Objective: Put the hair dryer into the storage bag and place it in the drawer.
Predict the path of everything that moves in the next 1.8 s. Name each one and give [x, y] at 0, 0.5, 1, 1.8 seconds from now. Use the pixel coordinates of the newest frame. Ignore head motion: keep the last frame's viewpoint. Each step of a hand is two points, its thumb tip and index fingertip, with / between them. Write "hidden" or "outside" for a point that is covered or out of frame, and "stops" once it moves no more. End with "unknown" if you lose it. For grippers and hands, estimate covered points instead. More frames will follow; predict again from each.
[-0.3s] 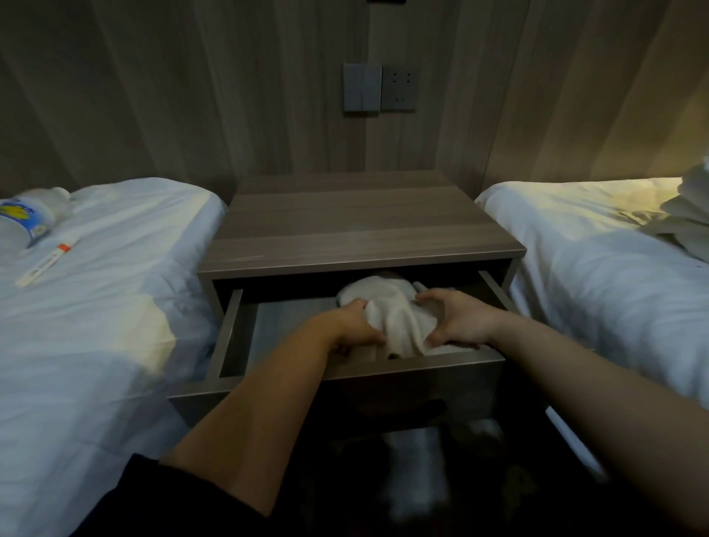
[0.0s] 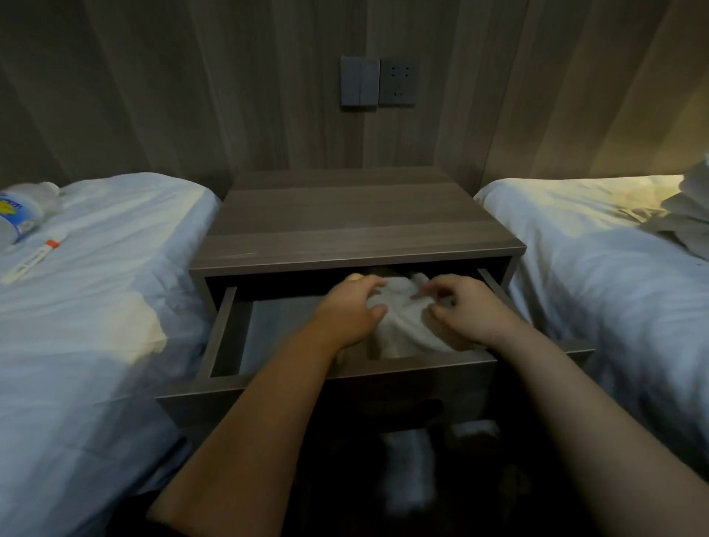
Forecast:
wooden nightstand drawer: [371, 382] [369, 389] [369, 330] [359, 296]
left hand: [387, 303]/[385, 278] [412, 379]/[417, 369] [390, 309]/[383, 293] [370, 275]/[360, 227]
right hand: [428, 306]/[416, 284] [447, 382]/[440, 367] [423, 326]/[415, 293] [412, 290]/[414, 241]

